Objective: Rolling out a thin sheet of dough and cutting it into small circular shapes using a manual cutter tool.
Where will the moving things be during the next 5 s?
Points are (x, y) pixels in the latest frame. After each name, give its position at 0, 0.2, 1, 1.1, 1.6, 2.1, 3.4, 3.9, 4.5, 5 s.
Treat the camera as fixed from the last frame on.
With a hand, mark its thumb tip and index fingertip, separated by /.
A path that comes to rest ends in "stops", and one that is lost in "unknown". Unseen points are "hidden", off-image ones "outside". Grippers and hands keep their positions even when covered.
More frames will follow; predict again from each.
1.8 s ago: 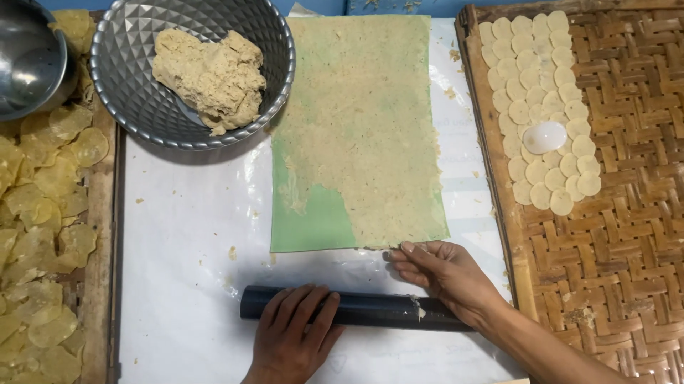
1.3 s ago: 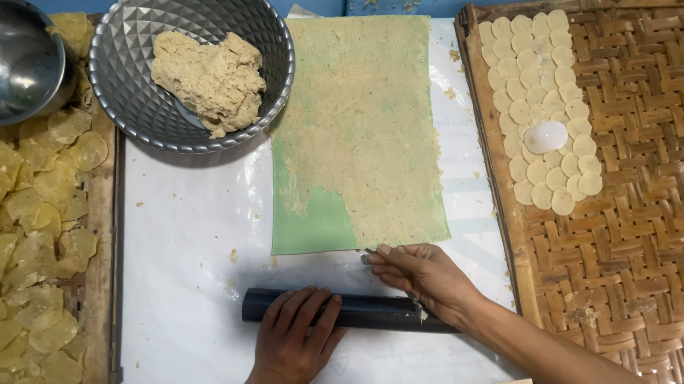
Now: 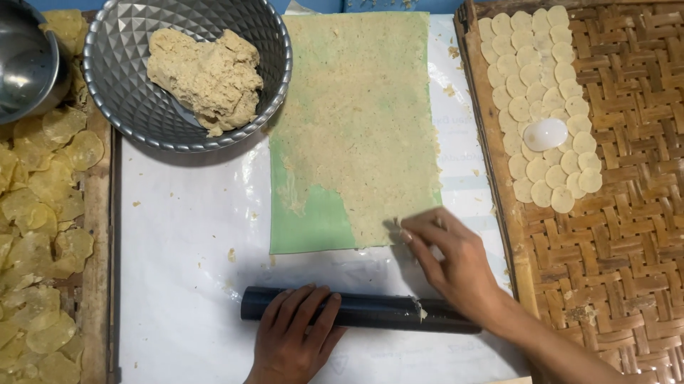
black rolling pin: (361, 310) (363, 310) (366, 308) (363, 285) (357, 215) (363, 269) (361, 271) (362, 269) (361, 284) (364, 283)
small lump of dough: hidden hidden hidden hidden hidden hidden hidden hidden (298, 131) (428, 190)
left hand: (344, 324)/(337, 297) (345, 323)/(338, 295) (350, 320)/(338, 291) (355, 304)/(339, 268) (359, 236)/(337, 190) (364, 321)/(345, 290) (360, 282)/(356, 266) (360, 279)/(356, 268) (371, 301)/(366, 290) (375, 298)/(370, 280)
right hand: (409, 238)/(398, 228) (399, 224)/(398, 208) (416, 239)/(405, 218) (430, 231)/(423, 208) (402, 179)/(404, 152) (419, 300)/(423, 247) (208, 33)/(225, 39) (206, 23)/(220, 41) (309, 134)/(300, 118) (432, 197)/(425, 184)

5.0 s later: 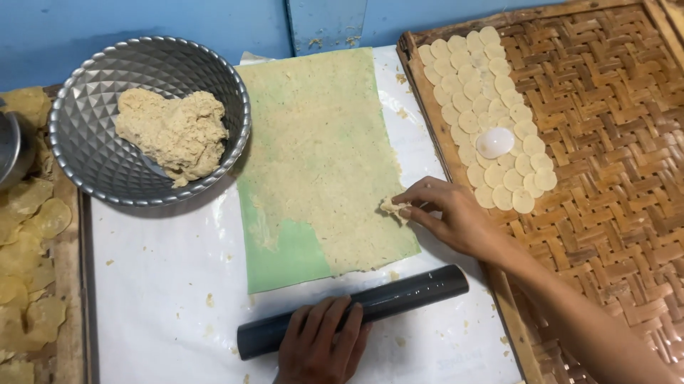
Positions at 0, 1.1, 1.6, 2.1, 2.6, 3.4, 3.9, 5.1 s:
black rolling pin: (354, 310) (341, 330) (342, 336) (346, 340) (290, 251) (279, 229) (278, 229) (307, 257)
green sheet with rolled dough: (323, 169) (304, 175) (308, 190) stops
small lump of dough: (393, 208) (256, 268) (256, 268) (291, 266) (296, 259) (302, 252) (302, 252) hidden
left hand: (367, 324)/(359, 305) (345, 333)/(347, 315) (343, 343)/(342, 326) (345, 347)/(342, 323) (305, 263)/(289, 229) (290, 210)/(264, 179) (259, 253)/(246, 215) (288, 264)/(263, 227)
right hand: (408, 215)/(399, 204) (300, 293)/(296, 287) (325, 267)/(317, 252) (325, 263)/(314, 234) (314, 225)/(316, 203) (298, 174)/(308, 137) (298, 159)/(307, 132) (320, 216)/(340, 159)

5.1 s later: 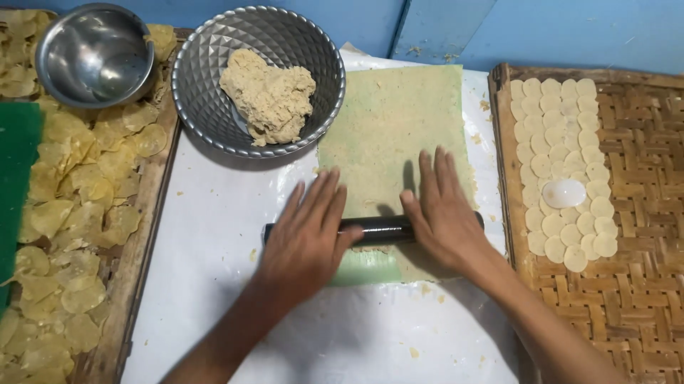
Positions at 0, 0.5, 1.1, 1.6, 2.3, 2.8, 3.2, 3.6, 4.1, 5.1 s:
black rolling pin: (374, 230) (376, 245) (376, 279) (380, 310) (380, 333) (389, 326) (388, 329) (390, 329) (392, 335) (380, 259)
left hand: (360, 230)/(342, 190) (355, 230)/(333, 185) (362, 306)/(338, 256) (355, 361)/(341, 325) (360, 353)/(338, 319) (363, 345)/(349, 316) (366, 348)/(348, 318) (366, 348)/(348, 318) (365, 347)/(352, 317) (377, 276)/(349, 225)
right hand: (399, 196)/(427, 149) (403, 221)/(421, 174) (408, 299)/(428, 248) (422, 368)/(435, 323) (413, 354)/(425, 330) (390, 365)/(375, 336) (446, 351)/(434, 328) (392, 248)/(391, 241) (406, 265)/(399, 247) (413, 249)/(420, 203)

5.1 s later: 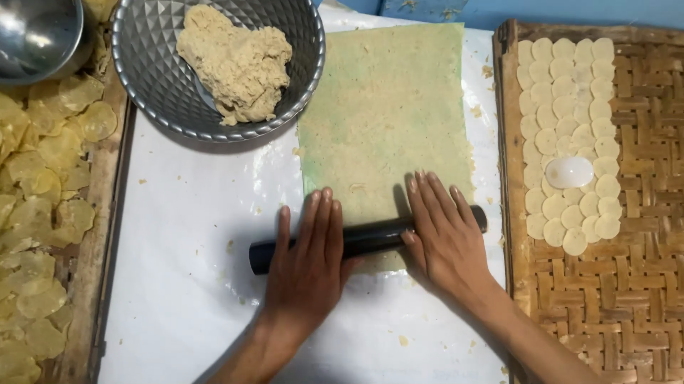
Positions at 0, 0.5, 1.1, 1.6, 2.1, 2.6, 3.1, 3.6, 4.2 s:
black rolling pin: (369, 239) (380, 286) (376, 331) (368, 342) (368, 343) (368, 343) (367, 344) (368, 346) (373, 344)
left hand: (365, 256)/(336, 204) (377, 357)/(358, 306) (346, 349)/(340, 332) (332, 360)/(337, 346) (332, 359)/(337, 347) (331, 356)/(336, 346) (332, 357)/(335, 346) stops
right hand: (403, 229)/(412, 179) (425, 334)/(433, 287) (406, 329)/(408, 301) (393, 278)/(385, 288) (388, 287)/(377, 286) (378, 287)/(369, 287) (365, 287)/(356, 289) (353, 286)/(343, 290) (453, 281)/(439, 272)

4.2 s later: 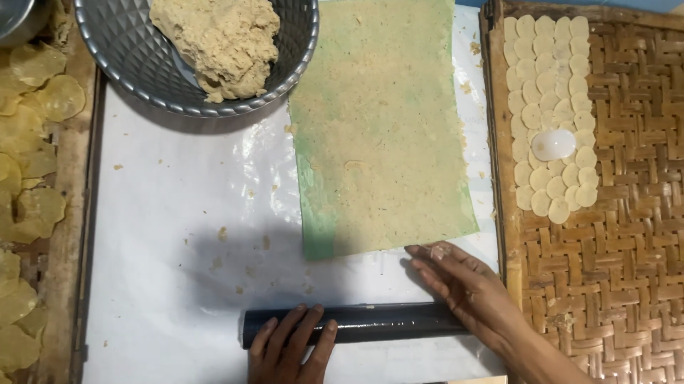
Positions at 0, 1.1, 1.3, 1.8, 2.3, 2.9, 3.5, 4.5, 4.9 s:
black rolling pin: (366, 323) (365, 322) (366, 320) (367, 320) (368, 321) (368, 318) (366, 315) (385, 292) (388, 148)
left hand: (330, 337)/(333, 325) (330, 338)/(333, 324) (331, 336)/(333, 324) (331, 332)/(334, 318) (329, 332)/(332, 322) (329, 331)/(333, 317) (328, 330)/(331, 317) (335, 299)/(343, 270) (356, 160)/(364, 121)
right hand: (441, 257)/(427, 249) (423, 275)/(410, 253) (455, 278)/(417, 259) (413, 271)/(406, 265) (351, 195)/(351, 190) (354, 199)/(349, 184) (354, 195)/(346, 189) (388, 240)/(368, 211) (420, 124)/(427, 117)

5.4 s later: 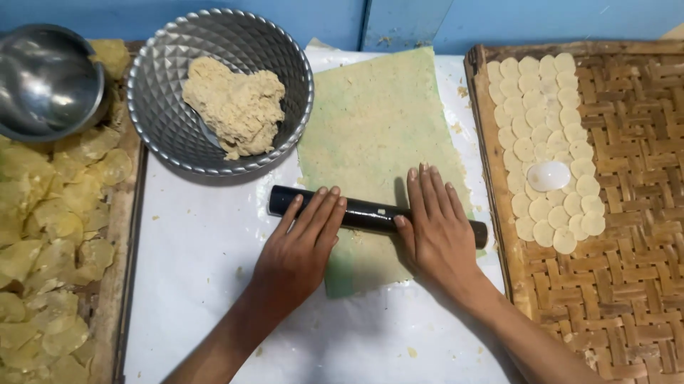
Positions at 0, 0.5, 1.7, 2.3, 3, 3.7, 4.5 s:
black rolling pin: (377, 218) (376, 212) (375, 264) (360, 304) (344, 203) (345, 279) (305, 165)
left hand: (336, 234)/(346, 197) (351, 184)/(344, 150) (337, 302)/(326, 250) (325, 310)/(322, 279) (342, 232)/(305, 166) (307, 284)/(301, 248) (288, 188)/(266, 164)
right hand: (396, 216)/(410, 171) (397, 189)/(413, 154) (395, 318)/(410, 267) (397, 330)/(404, 284) (365, 200)/(374, 153) (364, 328)/(353, 311) (292, 194)/(290, 174)

